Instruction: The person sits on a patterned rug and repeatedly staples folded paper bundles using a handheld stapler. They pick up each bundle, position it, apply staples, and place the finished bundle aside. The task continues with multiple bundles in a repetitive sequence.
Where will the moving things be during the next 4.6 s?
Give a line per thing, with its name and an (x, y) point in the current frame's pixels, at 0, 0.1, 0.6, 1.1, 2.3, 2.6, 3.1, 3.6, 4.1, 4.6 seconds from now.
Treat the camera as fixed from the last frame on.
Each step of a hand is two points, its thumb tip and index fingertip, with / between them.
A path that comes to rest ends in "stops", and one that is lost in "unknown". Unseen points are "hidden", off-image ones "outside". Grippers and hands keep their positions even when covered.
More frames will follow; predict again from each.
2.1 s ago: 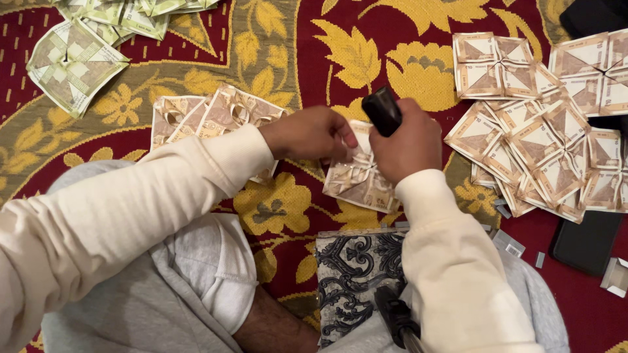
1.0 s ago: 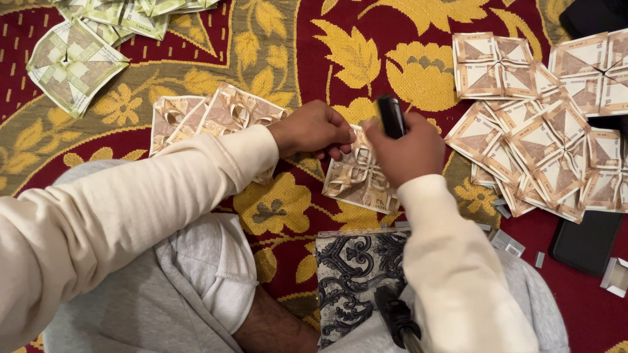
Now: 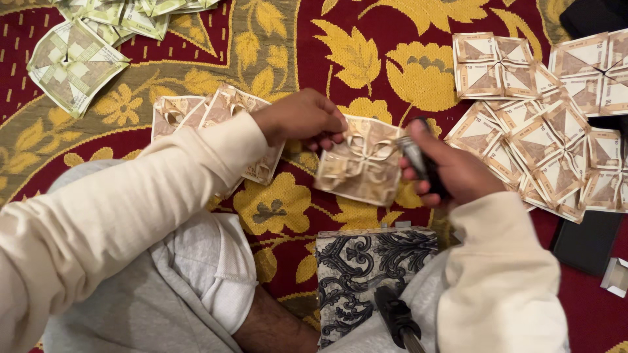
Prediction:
black handheld stapler: (420, 160) (461, 147) (477, 121) (395, 142) (395, 118) (389, 122) (388, 124) (394, 124) (366, 153) (422, 133)
folded brown banknote bundle: (361, 160) (344, 154) (191, 112) (182, 108) stops
folded brown banknote bundle: (478, 135) (478, 135) (494, 133) (429, 137) (364, 168) (360, 172) (358, 172) (357, 172) (357, 173) (357, 166)
left hand: (342, 125)/(342, 135) (328, 112)/(322, 125) (243, 62)/(219, 53) (360, 173)/(354, 145) (349, 144)/(343, 139) (346, 153)/(345, 154) (350, 142)/(346, 145) (349, 135)/(349, 143) (348, 132)/(350, 141) (329, 154)/(332, 165)
right hand: (418, 124)/(406, 164) (439, 129)/(439, 153) (475, 142)/(495, 137) (388, 156)/(412, 157) (375, 133)/(389, 130) (366, 137)/(377, 139) (362, 143)/(376, 142) (368, 132)/(383, 146) (361, 135)/(361, 166) (394, 143)/(399, 159)

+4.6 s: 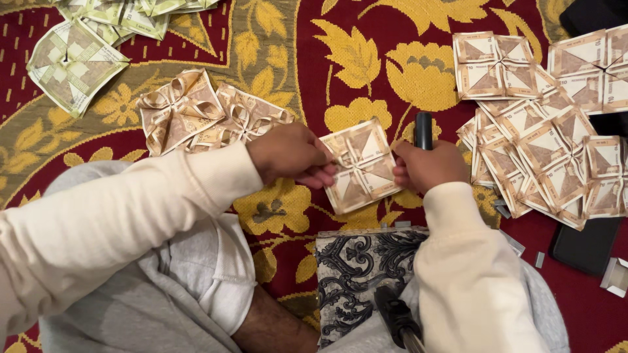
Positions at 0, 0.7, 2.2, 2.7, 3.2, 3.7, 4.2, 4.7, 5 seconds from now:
black handheld stapler: (423, 132) (400, 130) (389, 124) (381, 162) (368, 149) (422, 133) (408, 131) (400, 121) (396, 124)
left hand: (329, 153)/(332, 164) (357, 135)/(337, 140) (356, 133)/(353, 141) (356, 130)/(357, 139) (354, 129)/(357, 138) (338, 153)/(325, 168) (368, 144)/(338, 155) (354, 140)/(351, 128) (345, 153)/(346, 154)
right hand: (395, 142)/(399, 158) (375, 146)/(385, 156) (366, 138)/(385, 141) (383, 135)/(373, 171) (369, 130)/(366, 161) (399, 152)/(402, 159) (385, 152)/(404, 157) (381, 135)/(399, 131) (371, 135)/(385, 136)

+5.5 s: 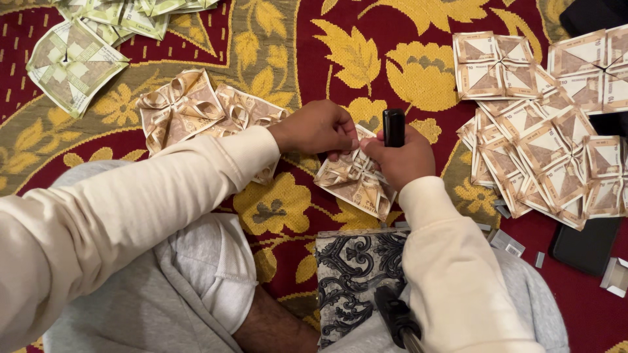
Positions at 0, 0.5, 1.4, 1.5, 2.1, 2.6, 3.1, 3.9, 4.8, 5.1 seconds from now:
black handheld stapler: (394, 127) (400, 126) (410, 154) (416, 140) (399, 128) (387, 119) (388, 124) (386, 162) (372, 157) (460, 128)
folded brown banknote bundle: (358, 173) (357, 173) (358, 165) (353, 168) (351, 167) (363, 172) (363, 172) (362, 171) (357, 175) (286, 153)
left hand: (355, 144)/(348, 148) (356, 138)/(354, 146) (333, 143)/(336, 153) (322, 139)/(323, 156) (351, 138)/(340, 133) (348, 154)/(351, 153) (355, 145)/(351, 145) (355, 133)/(358, 141) (352, 129)/(349, 141) (305, 106)/(290, 116)
right hand: (363, 143)/(379, 143) (375, 129)/(382, 150) (397, 133)/(391, 162) (391, 151)/(393, 161) (377, 144)/(390, 144) (372, 136)/(391, 130) (367, 144)/(386, 141) (393, 132)/(379, 165) (374, 130)/(366, 169) (439, 143)/(456, 140)

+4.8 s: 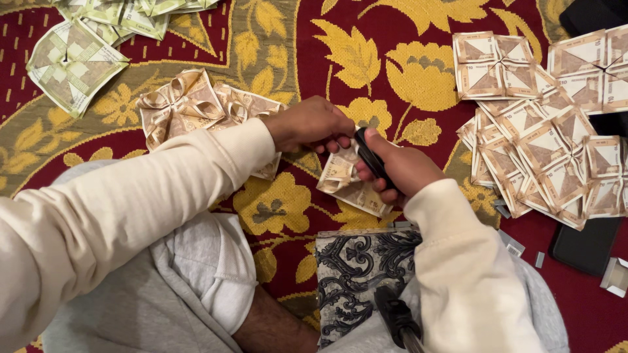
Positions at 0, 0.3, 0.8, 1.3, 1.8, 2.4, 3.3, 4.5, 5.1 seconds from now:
black handheld stapler: (371, 157) (458, 127) (553, 126) (524, 118) (518, 135) (474, 139) (391, 121) (383, 124) (396, 122)
folded brown banknote bundle: (181, 108) (181, 108) (181, 108) (181, 108) (151, 96) (158, 89) stops
folded brown banknote bundle: (356, 175) (286, 153) (250, 146) (238, 121) (206, 86) (224, 105) stops
folded brown banknote bundle: (559, 157) (559, 157) (532, 141) (476, 141) (465, 152) (445, 155) (355, 173) (362, 170) (361, 170)
left hand: (351, 129)/(348, 141) (304, 106)/(289, 116) (304, 110)/(291, 87) (301, 182)/(314, 164) (278, 170)/(284, 149) (346, 186)/(342, 170) (342, 166)/(311, 180) (345, 144)/(343, 149) (345, 135)/(346, 145)
right hand: (373, 130)/(365, 169) (438, 143)/(454, 139) (531, 126)/(539, 144) (501, 130)/(522, 144) (490, 144)/(525, 158) (462, 161)/(483, 152) (367, 142)/(381, 144) (360, 142)/(377, 142) (367, 130)/(381, 140)

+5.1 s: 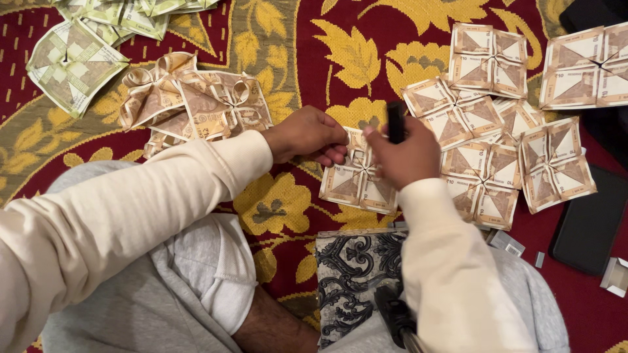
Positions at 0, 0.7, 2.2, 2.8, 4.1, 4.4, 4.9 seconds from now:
black handheld stapler: (395, 123) (363, 161) (383, 113) (373, 124) (354, 153) (374, 156) (412, 125)
left hand: (344, 136)/(346, 146) (345, 137)/(345, 148) (342, 157)/(347, 153) (342, 140)/(341, 145) (339, 131)/(338, 140) (337, 132)/(341, 143) (349, 141)/(330, 148)
right hand: (367, 131)/(380, 141) (361, 142)/(360, 176) (362, 130)/(378, 125) (352, 143)/(370, 140) (355, 131)/(354, 166) (375, 129)/(367, 164) (388, 141)/(393, 151)

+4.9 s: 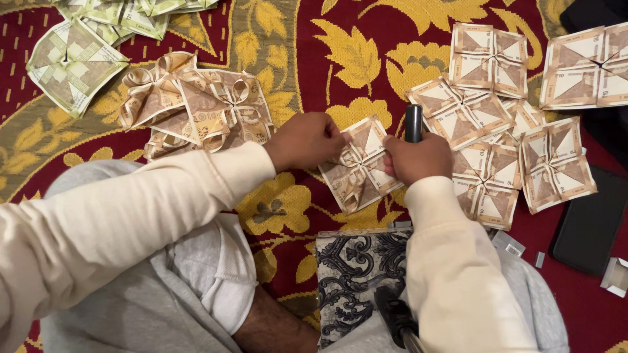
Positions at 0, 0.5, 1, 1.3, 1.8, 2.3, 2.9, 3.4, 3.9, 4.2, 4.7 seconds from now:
black handheld stapler: (413, 124) (403, 119) (391, 118) (379, 121) (388, 139) (358, 152) (409, 130) (403, 124) (377, 112) (385, 115) (373, 123)
left hand: (349, 139)/(331, 146) (355, 135)/(347, 122) (347, 142)/(343, 147) (346, 136)/(344, 141) (345, 132)/(347, 139) (342, 129)/(347, 137) (341, 128)/(324, 135) (355, 132)/(340, 128) (342, 154)/(347, 150) (348, 140)/(344, 147) (345, 131)/(344, 139)
right hand: (389, 139)/(394, 150) (377, 139)/(393, 136) (365, 131)/(373, 133) (357, 138)/(374, 136) (386, 122)/(379, 155) (357, 131)/(358, 165) (392, 148)/(393, 159) (384, 146)/(395, 144) (366, 130)/(382, 113) (366, 132)/(376, 130) (356, 143)/(375, 141)

